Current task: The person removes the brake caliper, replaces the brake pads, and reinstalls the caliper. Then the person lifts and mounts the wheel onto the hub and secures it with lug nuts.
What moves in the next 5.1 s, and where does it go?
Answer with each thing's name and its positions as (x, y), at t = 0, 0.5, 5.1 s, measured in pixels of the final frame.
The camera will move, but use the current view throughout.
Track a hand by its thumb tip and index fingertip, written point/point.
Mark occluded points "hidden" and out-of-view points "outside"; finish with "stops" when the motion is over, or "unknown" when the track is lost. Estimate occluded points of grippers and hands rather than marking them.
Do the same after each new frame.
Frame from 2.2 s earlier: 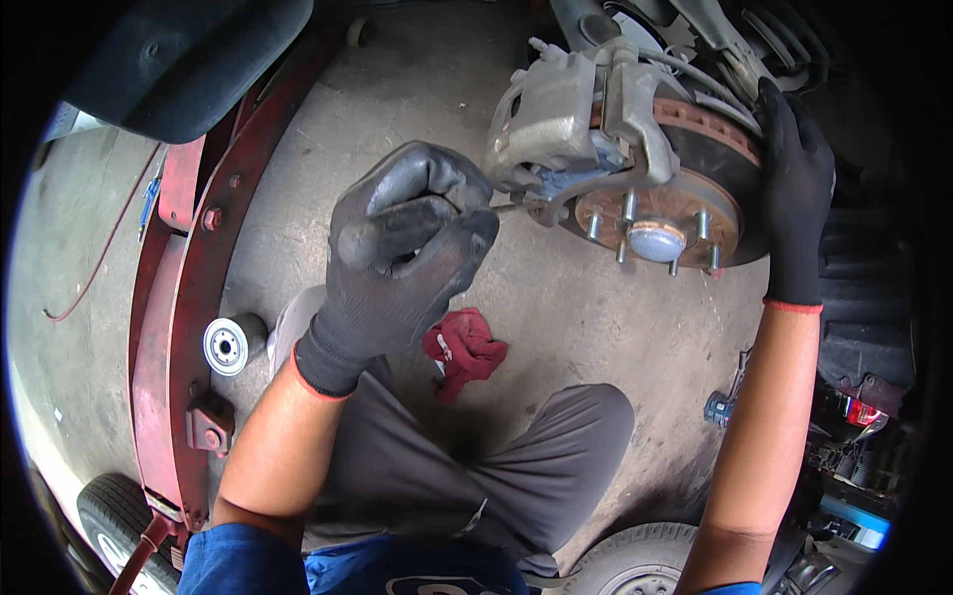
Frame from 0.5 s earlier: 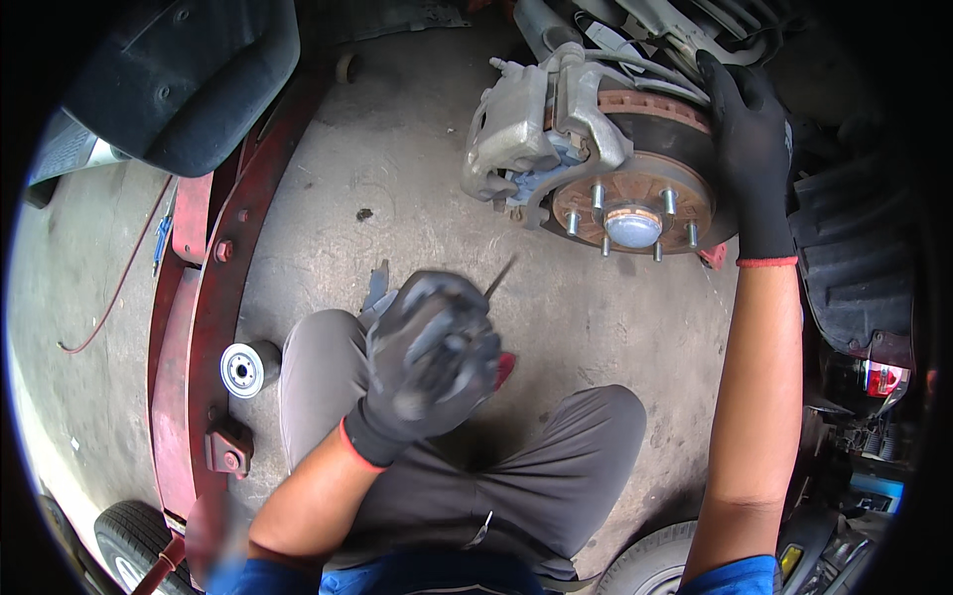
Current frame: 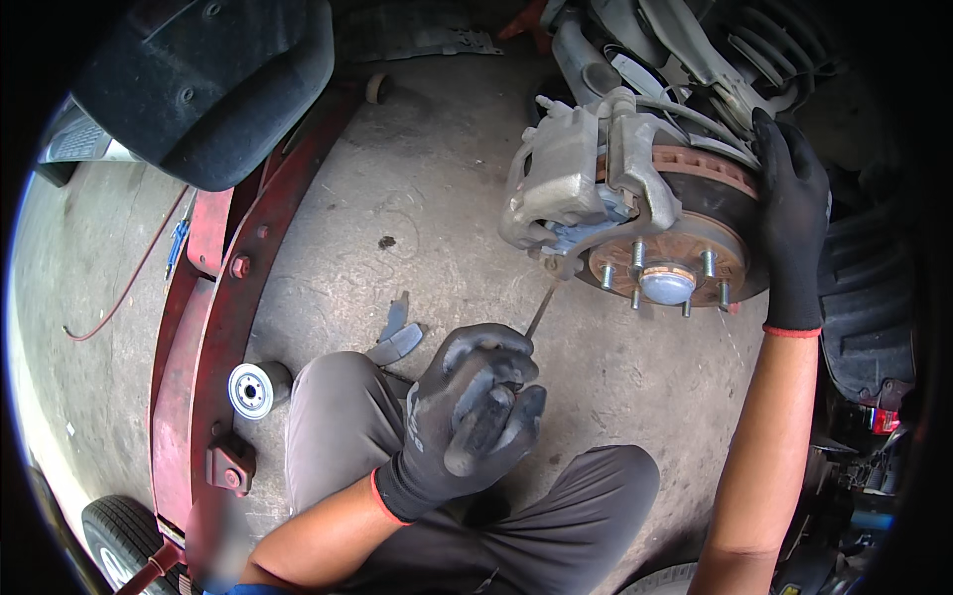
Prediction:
black-handled screwdriver: (508, 372) (551, 374) (477, 417)
left hand: (526, 393)/(530, 383) (548, 445)/(562, 424) (476, 438)/(494, 420)

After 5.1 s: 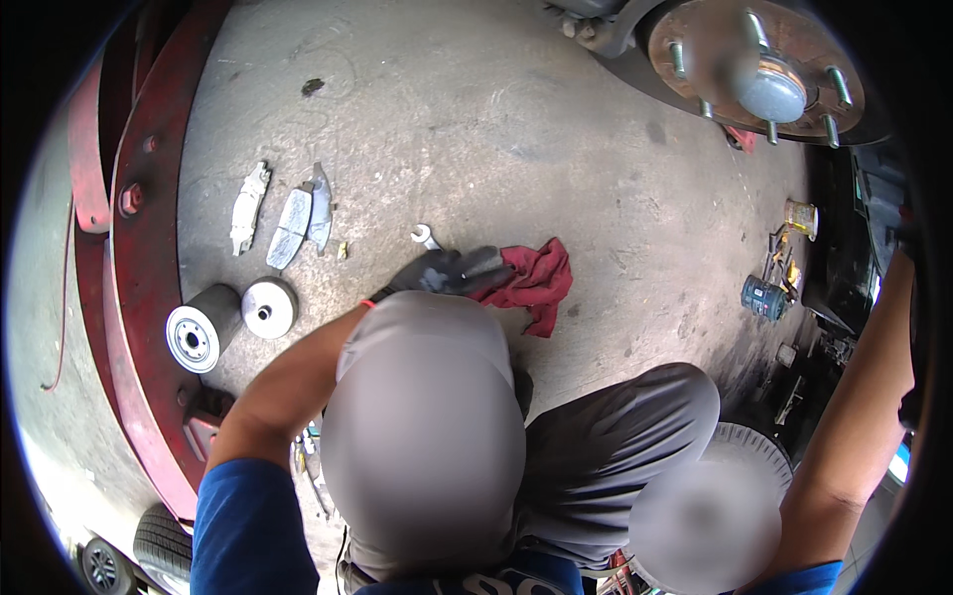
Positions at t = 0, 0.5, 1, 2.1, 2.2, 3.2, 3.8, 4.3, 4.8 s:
black-handled screwdriver: (474, 274) (477, 339) hidden hidden hidden hidden hidden hidden hidden
red shop rag: (532, 283) (428, 224) (410, 230) stops
left hand: (479, 302)/(497, 275) (413, 251)/(430, 222) (491, 288)/(489, 286) outside outside outside outside outside outside

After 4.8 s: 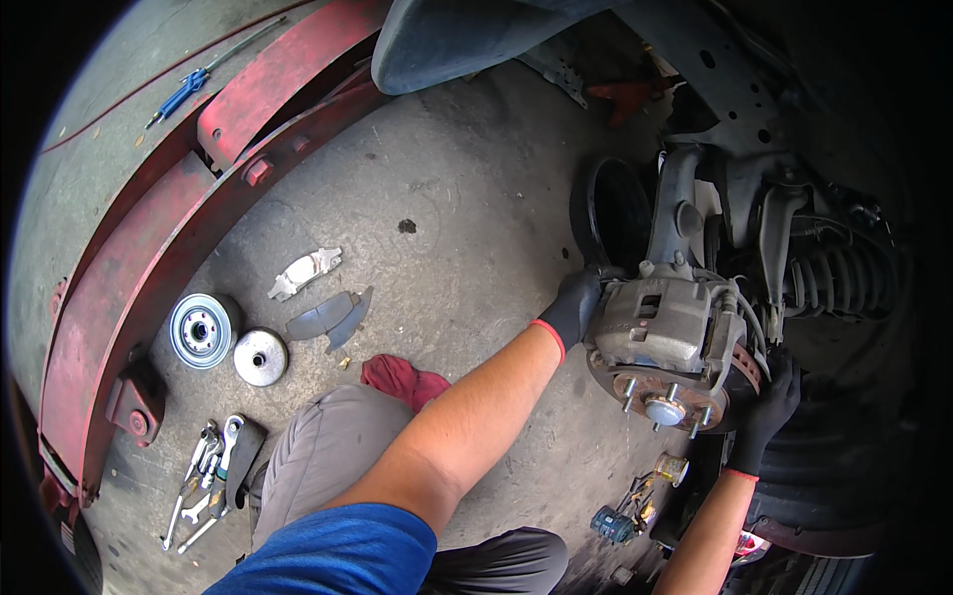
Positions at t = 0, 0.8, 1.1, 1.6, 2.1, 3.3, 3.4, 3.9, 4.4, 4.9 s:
silver combination wrench: hidden hidden hidden hidden hidden hidden hidden hidden (452, 462) (402, 429)
left hand: (616, 270)/(629, 276) (615, 272)/(627, 277) (620, 273)/(628, 279) (620, 267)/(633, 280) (619, 270)/(633, 281) (618, 276)/(627, 284) (615, 273)/(623, 281) (619, 268)/(628, 279) (520, 210)/(504, 210) (567, 169)/(564, 164)
right hand: (773, 373)/(785, 348) (774, 374)/(787, 349) (770, 383)/(788, 350) (769, 386)/(787, 350) (777, 372)/(787, 349) (763, 380)/(794, 354) (763, 378)/(793, 353) (762, 375)/(788, 351) (668, 420)/(681, 412) (399, 444)/(400, 437)

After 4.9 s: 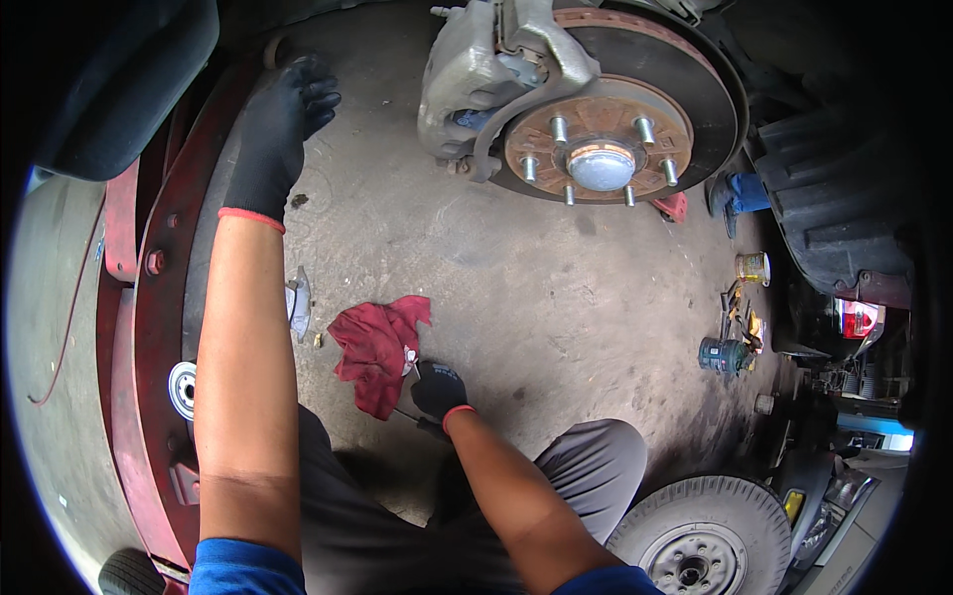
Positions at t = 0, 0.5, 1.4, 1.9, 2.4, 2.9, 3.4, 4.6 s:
silver combination wrench: (415, 369) (430, 310) (296, 35) (351, 41) (376, 43) (377, 66) (407, 62) (406, 81)
left hand: (296, 62)/(314, 58) (349, 77)/(316, 119) (344, 38)/(374, 51) (429, 55)/(451, 66) (419, 76)/(432, 74) (400, 85)/(424, 83) (433, 98)/(460, 90) (434, 130)/(453, 123)
right hand: (424, 384)/(426, 377) (467, 356)/(474, 365) outside (636, 12)/outside outside/(623, 1) outside outside (338, 108)/(337, 93)

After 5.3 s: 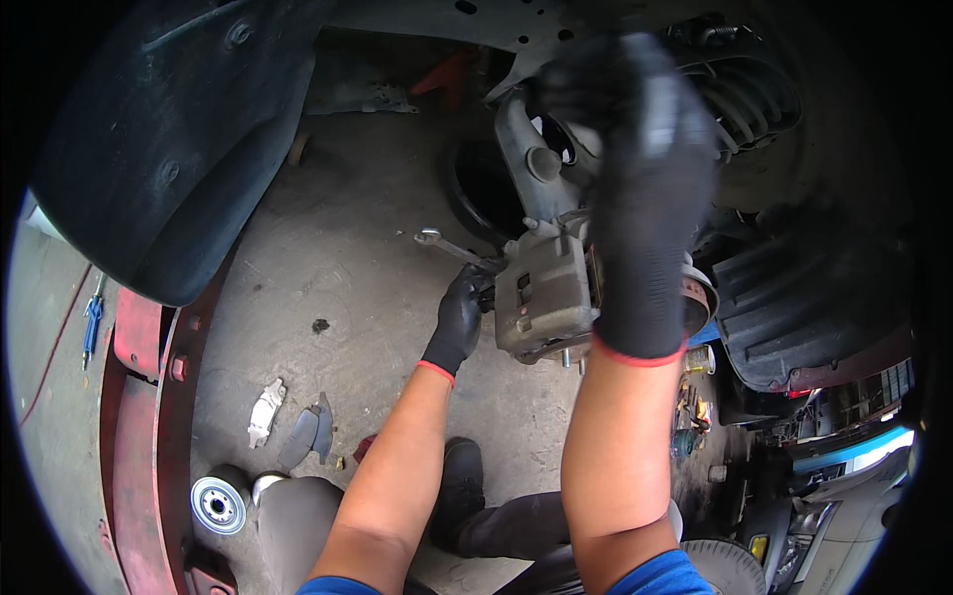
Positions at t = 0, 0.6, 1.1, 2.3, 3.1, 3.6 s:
silver combination wrench: (457, 251) (450, 256) (474, 266) (448, 251) (473, 245) (480, 245)
right hand: (551, 94)/(554, 71) (454, 111)/(469, 98) (405, 147)/(420, 133) (417, 352)/(436, 307) (607, 83)/(530, 94) (521, 93)/(486, 106)

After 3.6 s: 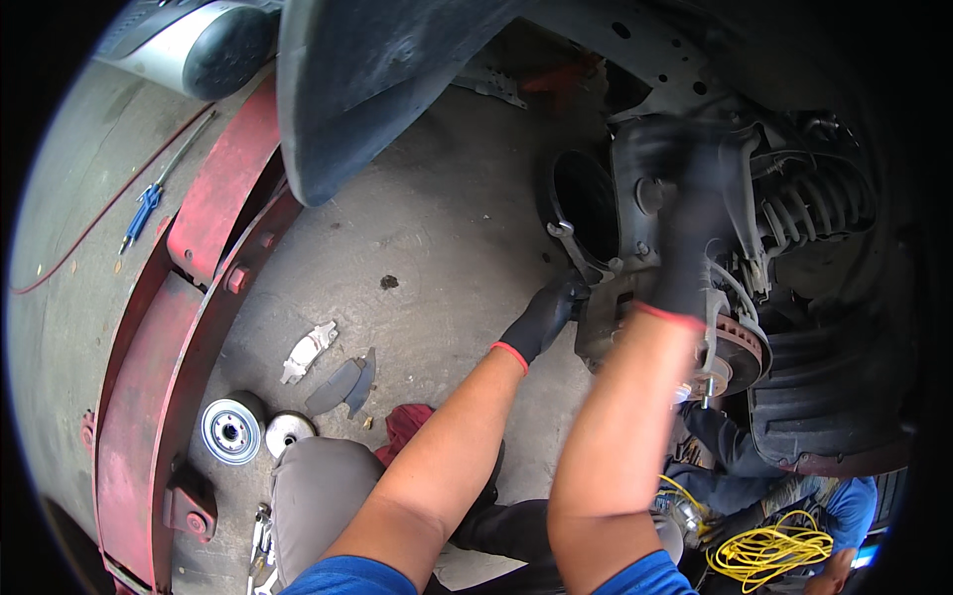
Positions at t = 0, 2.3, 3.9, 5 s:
red shop rag: (405, 428) (405, 428) (405, 428) (397, 461)
silver combination wrench: (575, 253) (366, 365) (373, 392) outside
brake pad with whitish backing: (308, 351) (308, 351) (360, 401) outside
grey brake pad: (334, 387) (334, 387) (333, 389) outside
thin grey brake pad shim: (362, 382) (362, 382) (342, 393) outside
left hand: (577, 278)/(590, 272) (366, 387)/(343, 366) (345, 412)/(330, 390) outside
right hand: (684, 136)/(648, 134) (778, 311)/(780, 288) unknown

